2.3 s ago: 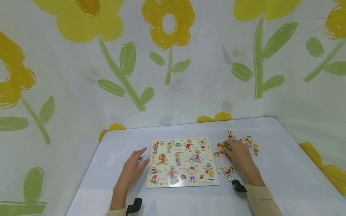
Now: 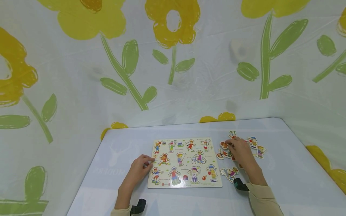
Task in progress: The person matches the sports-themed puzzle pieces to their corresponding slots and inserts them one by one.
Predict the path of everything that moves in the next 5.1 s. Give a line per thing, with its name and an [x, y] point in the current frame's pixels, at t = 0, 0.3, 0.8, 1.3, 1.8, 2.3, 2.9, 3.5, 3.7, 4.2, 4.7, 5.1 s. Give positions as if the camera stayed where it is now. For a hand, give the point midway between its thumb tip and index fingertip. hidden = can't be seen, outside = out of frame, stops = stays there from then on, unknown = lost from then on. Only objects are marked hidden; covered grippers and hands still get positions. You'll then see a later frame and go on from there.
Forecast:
running child puzzle piece: [225, 146] [222, 146] [216, 147] [209, 149] [205, 151] [199, 153] [194, 155] [185, 158] [182, 158] [181, 158] [175, 158] [169, 159]
right hand: [226, 145] [223, 146] [217, 147] [210, 149] [206, 152] [200, 154] [194, 156] [185, 159] [182, 159] [181, 159] [174, 158] [167, 159]

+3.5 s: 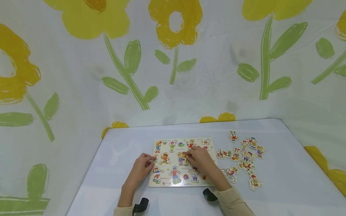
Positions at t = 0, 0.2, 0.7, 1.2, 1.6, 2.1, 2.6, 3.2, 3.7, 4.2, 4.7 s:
running child puzzle piece: [185, 157] [183, 157] [182, 157] [176, 157] [170, 158] [166, 157] stops
right hand: [185, 158] [183, 158] [181, 158] [175, 157] [168, 158] [164, 158] [163, 159] [163, 160] [165, 160] [179, 162] [196, 155]

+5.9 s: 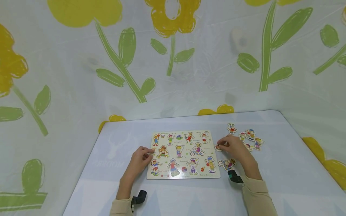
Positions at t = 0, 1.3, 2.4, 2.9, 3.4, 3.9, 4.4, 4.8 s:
skateboarding child puzzle piece: [221, 146] [221, 147] [217, 149] [213, 149] [207, 152] [202, 154] [194, 159] [186, 162]
right hand: [218, 146] [218, 146] [214, 147] [211, 148] [204, 150] [198, 154] [190, 158] [183, 160]

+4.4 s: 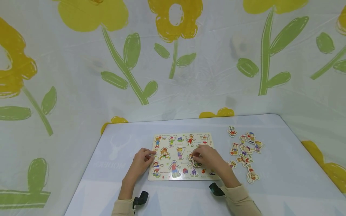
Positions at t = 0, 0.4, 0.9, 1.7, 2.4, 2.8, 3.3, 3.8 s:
skateboarding child puzzle piece: [195, 160] [188, 163] [177, 166] [161, 170] [157, 169] stops
right hand: [191, 159] [184, 161] [174, 164] [159, 167] [155, 168] [155, 167] [156, 168] [166, 168]

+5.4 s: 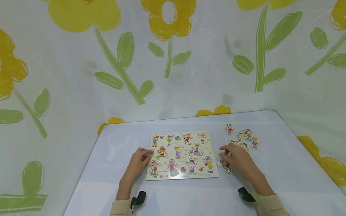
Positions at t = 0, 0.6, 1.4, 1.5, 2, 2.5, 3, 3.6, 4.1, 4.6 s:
basketball player puzzle piece: [232, 143] [232, 143] [231, 147] [230, 147] [228, 144] [229, 144] [229, 145] [228, 145] [223, 144] [212, 142]
right hand: [220, 154] [229, 149] [230, 146] [230, 146] [229, 145] [229, 147] [230, 147] [230, 148] [224, 147] [213, 144]

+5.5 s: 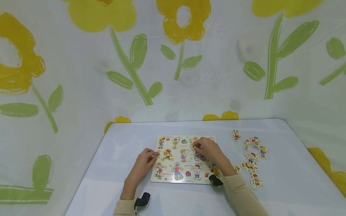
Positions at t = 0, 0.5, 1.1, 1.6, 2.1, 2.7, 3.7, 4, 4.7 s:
basketball player puzzle piece: [195, 146] [186, 146] [176, 145] [168, 144] [164, 143] stops
right hand: [193, 149] [183, 148] [174, 146] [166, 145] [162, 143] [160, 143] [162, 145] [169, 146] [181, 146]

